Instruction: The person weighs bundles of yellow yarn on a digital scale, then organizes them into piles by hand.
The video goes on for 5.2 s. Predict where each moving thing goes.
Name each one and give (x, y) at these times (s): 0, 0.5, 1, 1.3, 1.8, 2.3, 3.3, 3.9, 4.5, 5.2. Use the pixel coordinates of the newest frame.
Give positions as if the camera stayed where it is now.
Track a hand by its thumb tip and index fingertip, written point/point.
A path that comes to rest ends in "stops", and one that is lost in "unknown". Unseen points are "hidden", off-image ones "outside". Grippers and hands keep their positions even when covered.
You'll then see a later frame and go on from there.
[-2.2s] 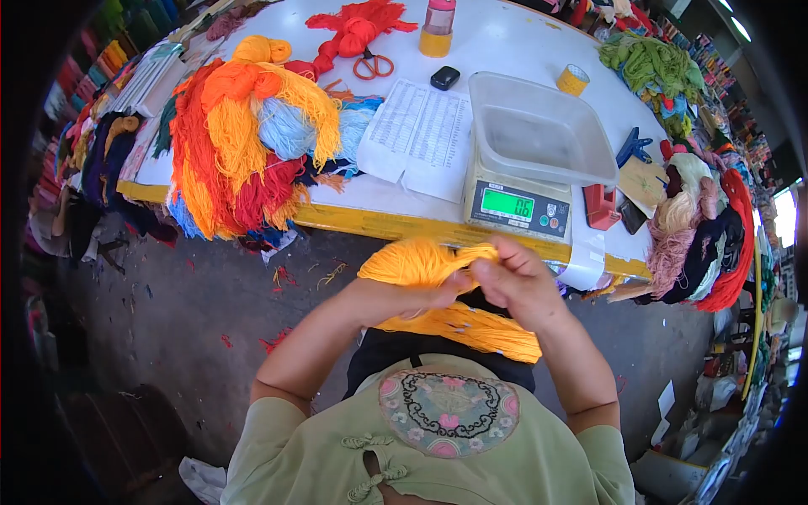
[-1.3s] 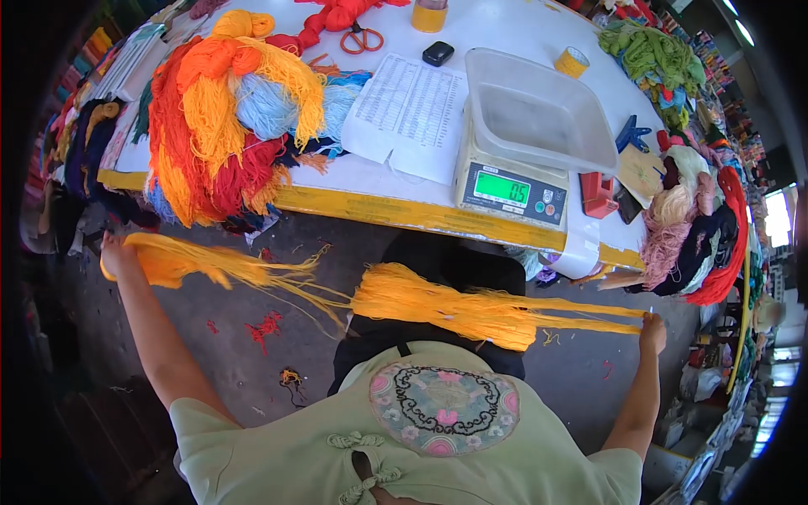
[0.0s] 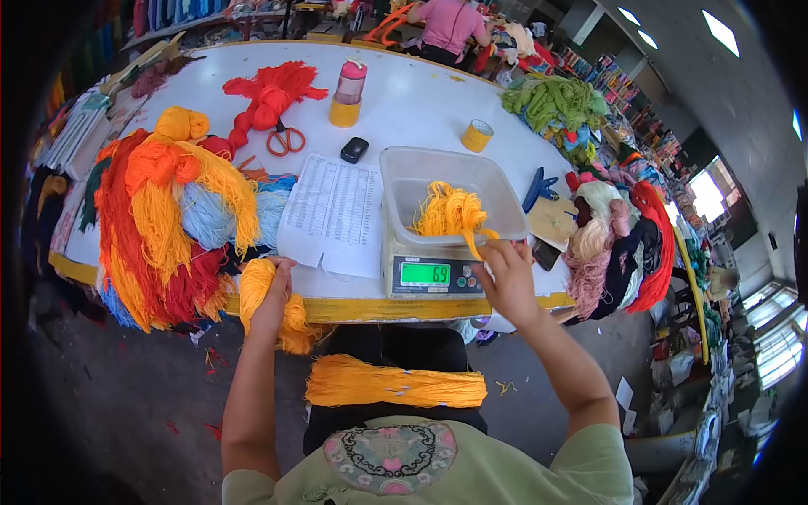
thick yellow yarn skein: (269, 300) (272, 306) (385, 368) (397, 368) (405, 365) (403, 365) (401, 374) (399, 384) (396, 370) (368, 365)
thin yellow yarn hank: (451, 212) (451, 212) (448, 249) (445, 269) stops
left hand: (284, 261)/(289, 265) (285, 266)/(289, 267) (440, 371)/(449, 338) (442, 374)/(451, 348) (445, 367)/(451, 343) (442, 366)/(447, 344) (440, 373)/(445, 347) (438, 378)/(446, 335) (444, 377)/(435, 391) (415, 363)/(416, 356)
right hand: (479, 266)/(484, 249) (492, 276)/(492, 252) (433, 361)/(436, 350) (505, 323)/(507, 316) (527, 309)/(530, 304) (528, 310)/(532, 304) (529, 320)/(534, 316) (449, 369)/(447, 348) (449, 388)/(453, 378) (477, 356)/(473, 346)

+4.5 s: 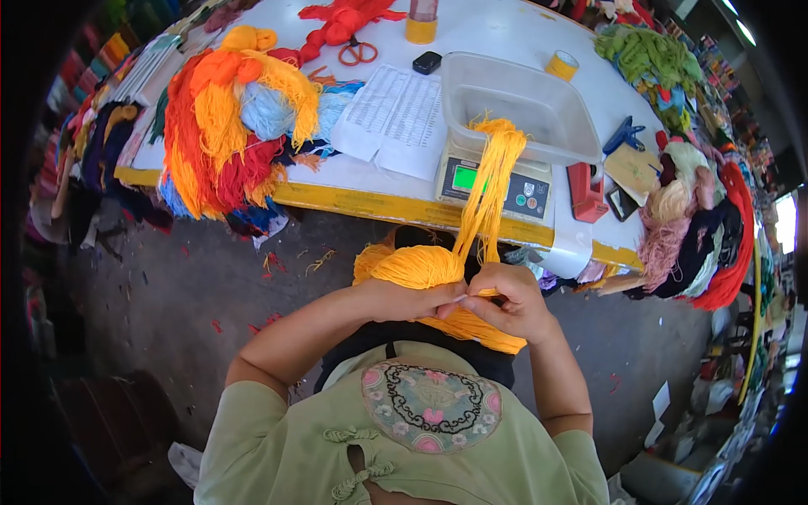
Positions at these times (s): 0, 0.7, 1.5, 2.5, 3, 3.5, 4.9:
thick yellow yarn skein: (414, 268) (383, 253) (251, 265) (342, 303) (375, 264) (387, 250) (612, 290)
long yellow yarn bundle: (467, 326) (467, 326) (467, 326) (419, 306) (417, 267) (580, 280) (755, 216)
thin yellow yarn hank: (490, 183) (497, 184) (350, 279) hidden hidden hidden hidden
left hand: (465, 289)/(453, 305) (437, 263)/(439, 254) (281, 256)/(295, 253) (389, 311)/(387, 317) (434, 264)/(426, 270) (409, 272)/(403, 275) (616, 301)/(614, 306)
right hand: (469, 305)/(474, 292) (515, 280)/(510, 264) (527, 350)/(532, 311) (446, 345)/(444, 343) (484, 265)/(476, 270) (651, 322)/(633, 324) (749, 192)/(749, 196)

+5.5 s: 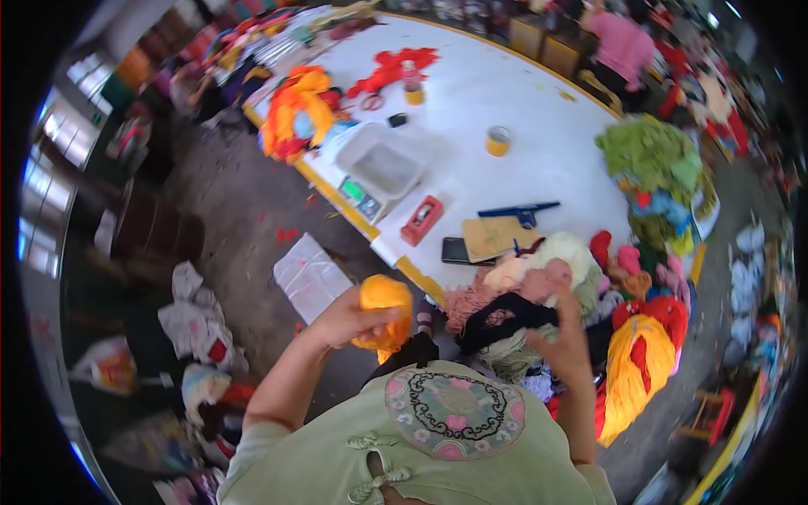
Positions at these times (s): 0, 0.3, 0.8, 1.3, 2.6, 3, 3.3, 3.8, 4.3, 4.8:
thick yellow yarn skein: (384, 311) (405, 373) (247, 352) (241, 286) (292, 167) (348, 72) (380, 68) (394, 76) stops
digital scale: (362, 197) (362, 197) (362, 197) (362, 197) hidden hidden hidden (365, 204) (348, 183) (416, 143)
clear plastic tub: (383, 160) (383, 160) (383, 160) (383, 160) (383, 160) (383, 160) (383, 160) (383, 162) (377, 144) (442, 115)
printed paper sheet: (338, 141) (338, 141) (338, 141) (338, 141) (338, 141) (338, 141) (338, 141) (338, 141) (338, 141) (393, 149)
left hand: (397, 313)/(393, 316) (290, 460)/(301, 429) (142, 397)/(147, 382) (186, 236)/(222, 222) (267, 109)/(272, 101) (300, 31)/(305, 27) (338, 54)/(340, 43) (319, 158)/(324, 159) (344, 166)/(356, 167) (403, 129)/(406, 132)
right hand: (530, 338)/(560, 290) (377, 421)/(343, 373) (156, 373)/(148, 365) (241, 243)/(237, 235) (306, 143)/(310, 148) (321, 164)/(329, 162) (343, 229)/(352, 232) (367, 221)/(385, 220) (368, 213)/(382, 217) (429, 164)/(432, 177)

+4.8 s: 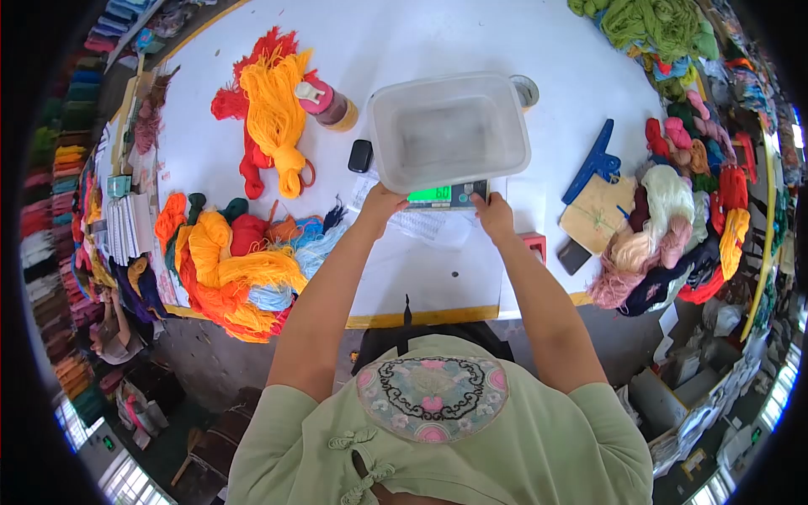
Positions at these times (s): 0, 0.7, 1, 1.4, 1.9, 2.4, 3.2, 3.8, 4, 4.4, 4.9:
digital scale: (446, 193) (438, 128) stops
clear plastic tub: (448, 129) (421, 66) stops
printed paper sheet: (410, 217) (414, 167) stops
pile of orange, yellow, red and blue yarn: (246, 268) (246, 268) (246, 268) (245, 266) (220, 254) (208, 254) (216, 242) stops
white and purple thread card: hidden hidden hidden hidden hidden (135, 219) (135, 219) (131, 219) (126, 221) (126, 254) (137, 280)
left hand: (411, 192)/(408, 185) (393, 280)/(392, 249) (312, 300)/(287, 274) (262, 299)/(244, 281) (214, 290)/(208, 274) (160, 300)/(154, 286) (134, 240)/(122, 235) (127, 244)/(123, 238) (124, 246)/(118, 240) (121, 285)/(105, 263) (121, 288)/(126, 274)
right hand: (473, 196)/(486, 205) (466, 125)/(489, 129) (460, 193)/(470, 176) (311, 284)/(306, 250) (249, 282)/(249, 261) (269, 291)/(268, 264) (194, 309)/(187, 295) (214, 316)/(215, 304) (233, 319)/(236, 307) (116, 285)/(123, 266) (108, 303)/(111, 291)

